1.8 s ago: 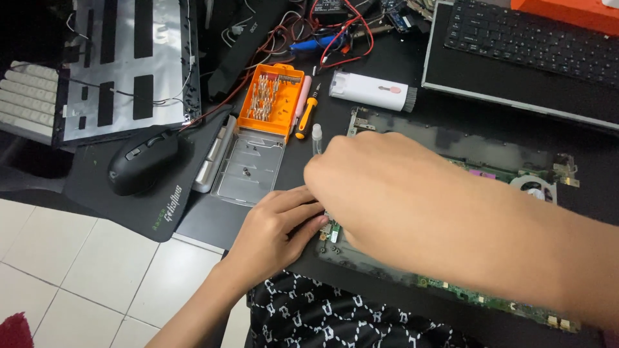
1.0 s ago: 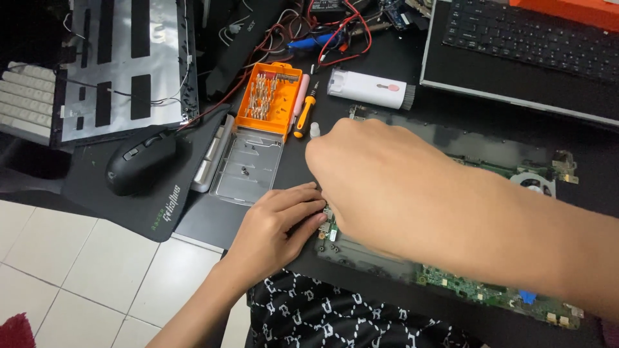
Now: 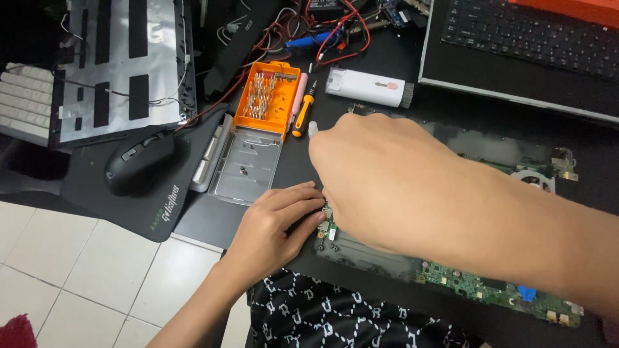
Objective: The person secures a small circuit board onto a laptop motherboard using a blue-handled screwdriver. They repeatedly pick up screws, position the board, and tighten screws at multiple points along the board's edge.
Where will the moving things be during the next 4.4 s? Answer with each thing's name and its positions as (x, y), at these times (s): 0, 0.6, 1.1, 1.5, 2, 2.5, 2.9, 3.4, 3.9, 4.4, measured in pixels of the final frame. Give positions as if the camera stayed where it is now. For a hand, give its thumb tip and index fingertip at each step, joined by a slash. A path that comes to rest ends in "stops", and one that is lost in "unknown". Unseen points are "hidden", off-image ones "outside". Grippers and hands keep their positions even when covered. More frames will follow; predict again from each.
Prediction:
right hand: (359, 184)/(359, 190) (344, 183)/(350, 176) (372, 183)/(367, 196) (369, 190)/(358, 200) (367, 182)/(364, 187) (369, 177)/(366, 184) (370, 179)/(364, 186) (361, 189)/(348, 194) (356, 189)/(344, 189) (351, 190)/(350, 180)

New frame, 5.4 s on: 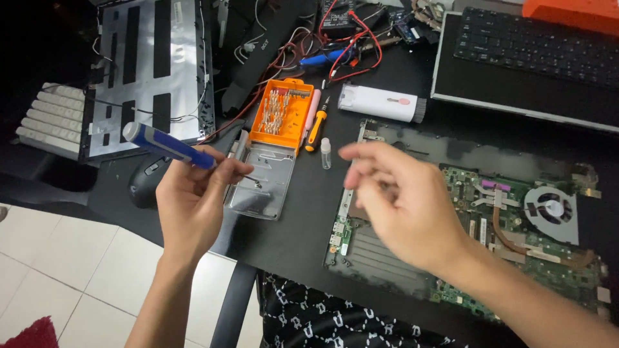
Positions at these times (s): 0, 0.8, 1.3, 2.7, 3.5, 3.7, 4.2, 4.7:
blue and grey handled screwdriver: (177, 149) (193, 153) (219, 164) (275, 199) (279, 200) (280, 201) (278, 199) (328, 167)
left hand: (230, 164)/(225, 161) (235, 165)/(231, 163) (274, 179)/(270, 175) (337, 211)/(343, 210) (344, 219)/(343, 212) (345, 218)/(345, 215) (342, 213)/(344, 210) (341, 191)/(342, 187)
right hand: (369, 184)/(339, 161) (360, 209)/(351, 207) (350, 219)/(342, 210) (364, 229)/(350, 232) (375, 230)/(360, 253) (377, 227)/(360, 257) (386, 211)/(351, 232) (399, 157)/(373, 168)

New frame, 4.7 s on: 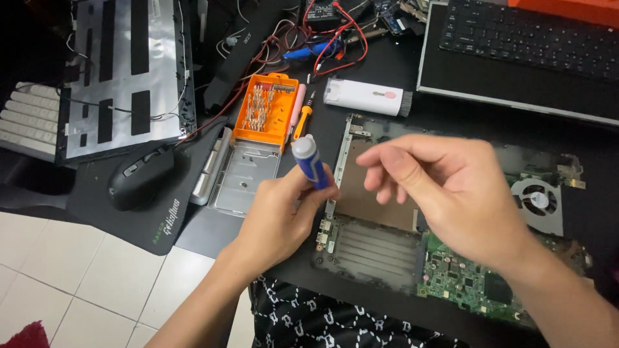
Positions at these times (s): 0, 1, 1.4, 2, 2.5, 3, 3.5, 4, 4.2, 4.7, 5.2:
blue and grey handled screwdriver: (312, 166) (330, 167) (330, 180) hidden hidden hidden hidden hidden hidden hidden hidden
left hand: (326, 191)/(328, 186) (338, 198)/(336, 198) (336, 196)/(336, 200) (331, 194)/(333, 202) (331, 197)/(332, 206) (324, 195)/(316, 216) (320, 215)/(323, 209) stops
right hand: (381, 155)/(356, 167) (317, 175)/(334, 160) (332, 181)/(334, 177) (368, 182)/(347, 192) (370, 185)/(345, 198) (381, 187)/(349, 201) (380, 189)/(353, 185) (379, 186)/(356, 180) (328, 191)/(361, 190) (359, 188)/(335, 180) (357, 191)/(330, 190)

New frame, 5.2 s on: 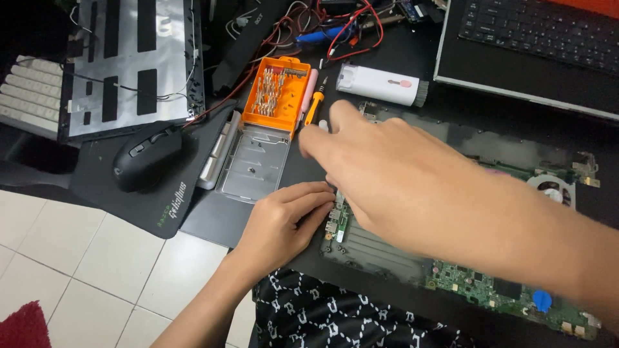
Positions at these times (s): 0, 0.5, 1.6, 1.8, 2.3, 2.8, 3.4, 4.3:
right hand: (373, 178)/(344, 176) (338, 179)/(321, 160) (329, 173)/(320, 157) (329, 162)/(353, 145) (335, 163)/(342, 148) (345, 181)/(376, 177) (380, 174)/(353, 176) (336, 176)/(352, 168)

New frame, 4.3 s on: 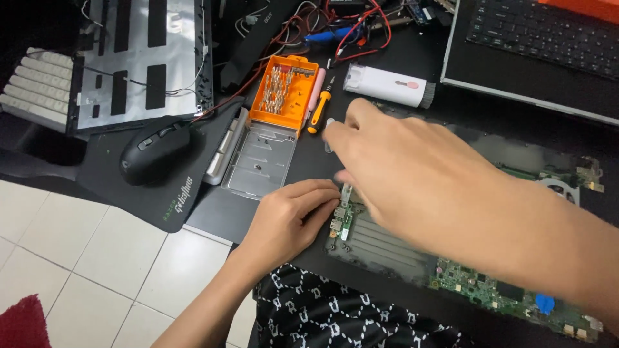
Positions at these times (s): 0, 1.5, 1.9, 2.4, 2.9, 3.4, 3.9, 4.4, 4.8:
blue and grey handled screwdriver: hidden (191, 116) (206, 121) (214, 124) (217, 125) (219, 127) (249, 127) (359, 122) (371, 114)
left hand: (335, 201)/(340, 199) (231, 133)/(229, 127) (240, 140)/(242, 130) (245, 143)/(246, 138) (246, 144)/(246, 140) (247, 146)/(248, 140) (288, 153)/(289, 143) (368, 143)/(370, 140) (373, 137)/(371, 137)
right hand: (346, 173)/(361, 165) (388, 202)/(368, 184) (383, 205)/(374, 199) (381, 205)/(373, 199) (382, 205)/(373, 199) (381, 205)/(372, 198) (394, 190)/(384, 179) (407, 95)/(387, 44) (391, 92)/(355, 59)

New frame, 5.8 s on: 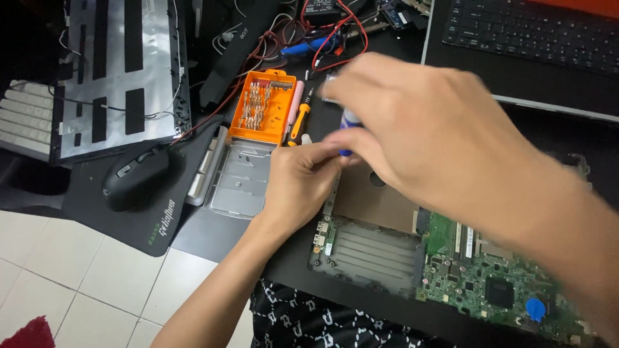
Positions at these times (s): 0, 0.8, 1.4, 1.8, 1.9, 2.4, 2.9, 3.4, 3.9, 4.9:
blue and grey handled screwdriver: (348, 127) (338, 150) hidden hidden hidden hidden hidden hidden hidden (350, 146)
left hand: (351, 157)/(355, 154) (345, 159)/(343, 161) (343, 162)/(344, 161) (344, 161)/(343, 164) (345, 162)/(346, 160) (343, 165)/(346, 165) (328, 193)/(334, 190) (331, 206)/(335, 200) stops
right hand: (339, 141)/(334, 110) (332, 137)/(339, 119) (319, 141)/(348, 135) (336, 136)/(340, 129) (322, 139)/(348, 126) (389, 150)/(355, 165) (357, 154)/(346, 157) (339, 138)/(356, 133) (351, 146)/(367, 150) (340, 162)/(384, 151)

